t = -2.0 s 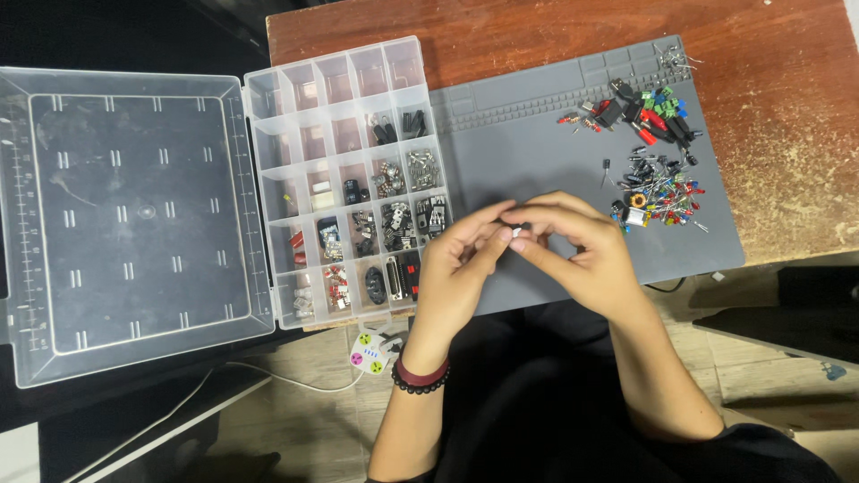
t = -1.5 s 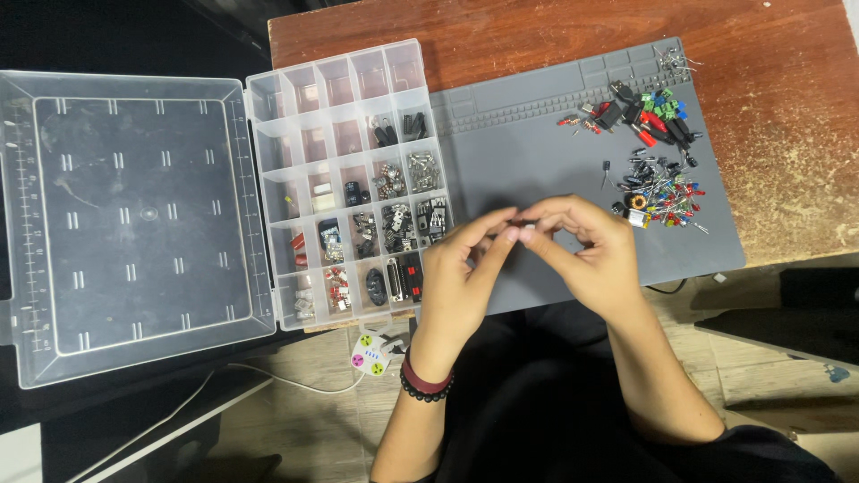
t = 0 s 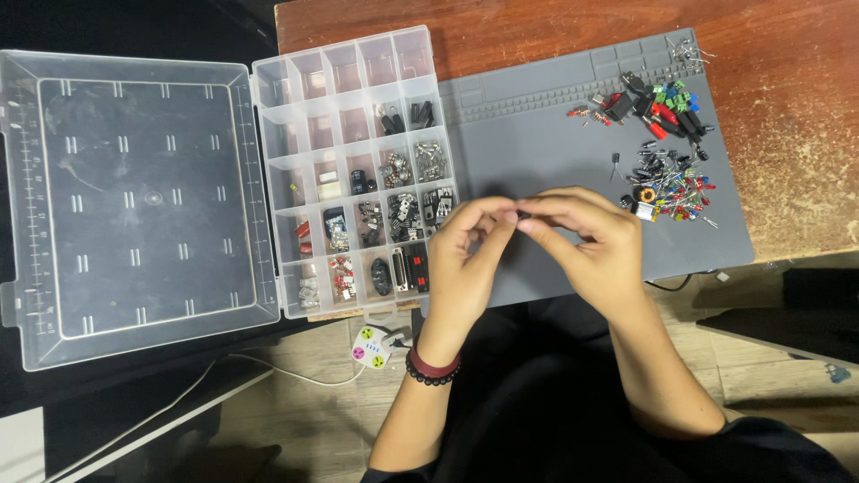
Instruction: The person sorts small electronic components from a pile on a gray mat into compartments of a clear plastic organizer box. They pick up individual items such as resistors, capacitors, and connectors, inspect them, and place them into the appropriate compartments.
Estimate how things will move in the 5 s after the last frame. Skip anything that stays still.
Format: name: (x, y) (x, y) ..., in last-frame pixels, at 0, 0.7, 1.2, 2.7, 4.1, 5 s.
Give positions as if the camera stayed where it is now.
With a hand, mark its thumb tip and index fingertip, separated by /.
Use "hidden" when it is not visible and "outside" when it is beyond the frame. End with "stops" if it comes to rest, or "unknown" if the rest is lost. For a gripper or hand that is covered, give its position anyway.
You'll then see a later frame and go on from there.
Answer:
small black component: (522, 215) (524, 214) (528, 207) (538, 202) (364, 179) hidden
left hand: (511, 217)/(513, 209) (532, 224)/(528, 202) (521, 216)/(524, 196) (528, 211)/(532, 193) (357, 185)/(362, 166) (476, 213)/(469, 191)
right hand: (522, 222)/(523, 203) (530, 207)/(538, 198) (540, 199)/(532, 204) (546, 207)/(541, 194) (602, 178)/(603, 177) (586, 196)/(582, 194)

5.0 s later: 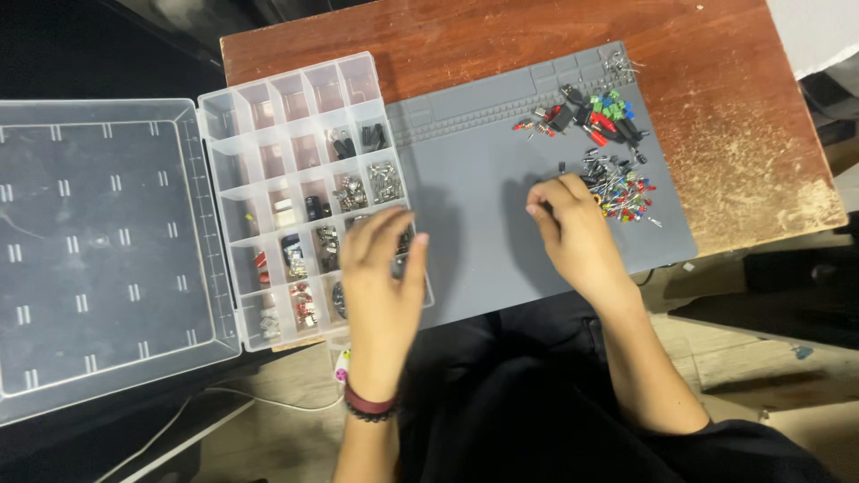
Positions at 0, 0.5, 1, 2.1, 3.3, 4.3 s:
left hand: (422, 234)/(414, 213) (519, 175)/(506, 147) (496, 154)/(496, 145) (483, 165)/(490, 172) (487, 163)/(498, 164) (502, 162)/(508, 154)
right hand: (533, 207)/(530, 206) (535, 164)/(528, 148) (505, 152)/(504, 142) (498, 174)/(500, 160) (506, 168)/(504, 151) (512, 160)/(513, 157)

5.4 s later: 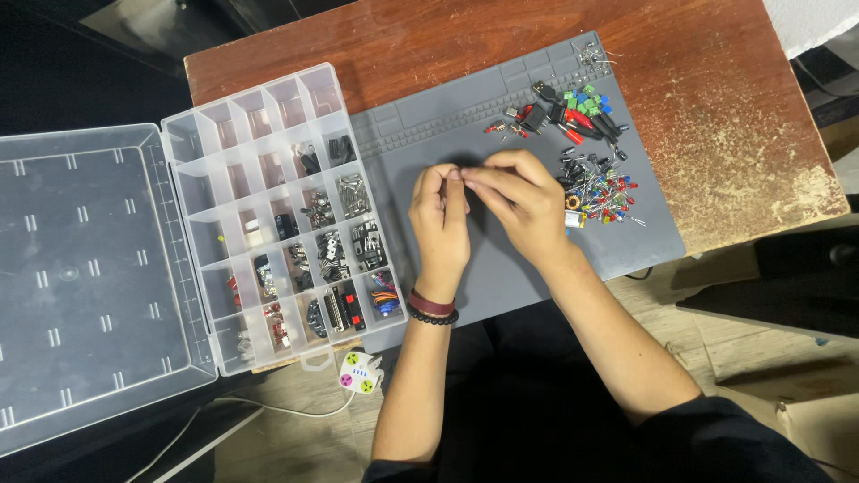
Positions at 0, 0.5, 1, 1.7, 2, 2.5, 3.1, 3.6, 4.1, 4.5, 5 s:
tiny component with thin wire leads: (459, 172) (471, 172) (473, 170) (471, 176) (472, 172) (472, 169) (479, 167) (478, 168) (477, 171) (482, 171) (484, 167)
left hand: (449, 173)/(462, 177) (463, 171)/(468, 167) (459, 172)/(467, 171) (464, 174)/(469, 170) (464, 171)/(471, 169) (456, 170)/(463, 169) (474, 174)/(473, 160) (464, 171)/(469, 167) (469, 171)/(473, 167) stops
right hand: (471, 176)/(468, 173) (478, 168)/(478, 167) (508, 154)/(491, 158) (476, 172)/(476, 170) (475, 172)/(475, 171) (482, 169)/(481, 158) (485, 164)/(482, 162) (512, 159)/(499, 163) (482, 168)/(480, 174) (490, 164)/(485, 171) (496, 159)/(492, 165)

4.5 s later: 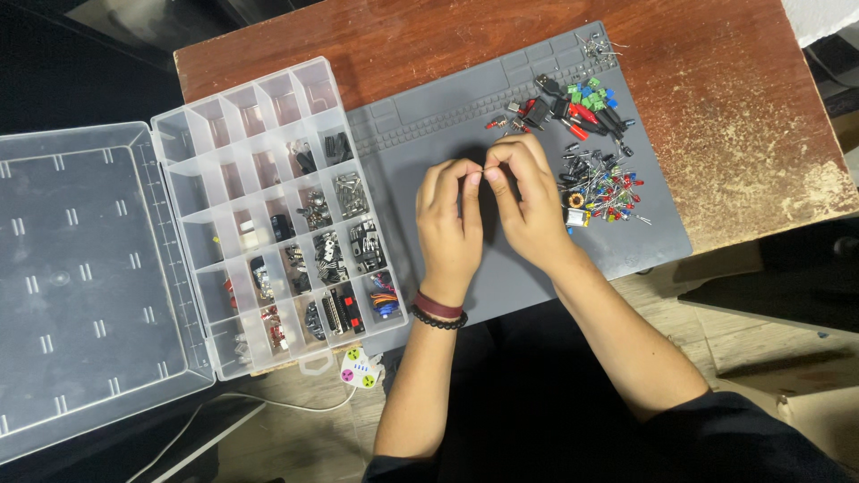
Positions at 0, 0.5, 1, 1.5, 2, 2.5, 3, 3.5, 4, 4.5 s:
left hand: (474, 171)/(479, 168) (473, 169)/(477, 169) (452, 170)/(460, 165) (463, 174)/(475, 173) (455, 173)/(467, 173) (461, 174)/(470, 172) (477, 173)/(478, 153) (471, 172)/(470, 164) (474, 171)/(471, 161) (459, 173)/(468, 166)
right hand: (491, 164)/(487, 170) (497, 158)/(493, 164) (494, 160)/(496, 153) (485, 168)/(480, 175) (485, 166)/(486, 156) (479, 172)/(475, 166) (493, 162)/(485, 167) (481, 170)/(479, 169) (483, 168)/(479, 169) (485, 166)/(481, 162)

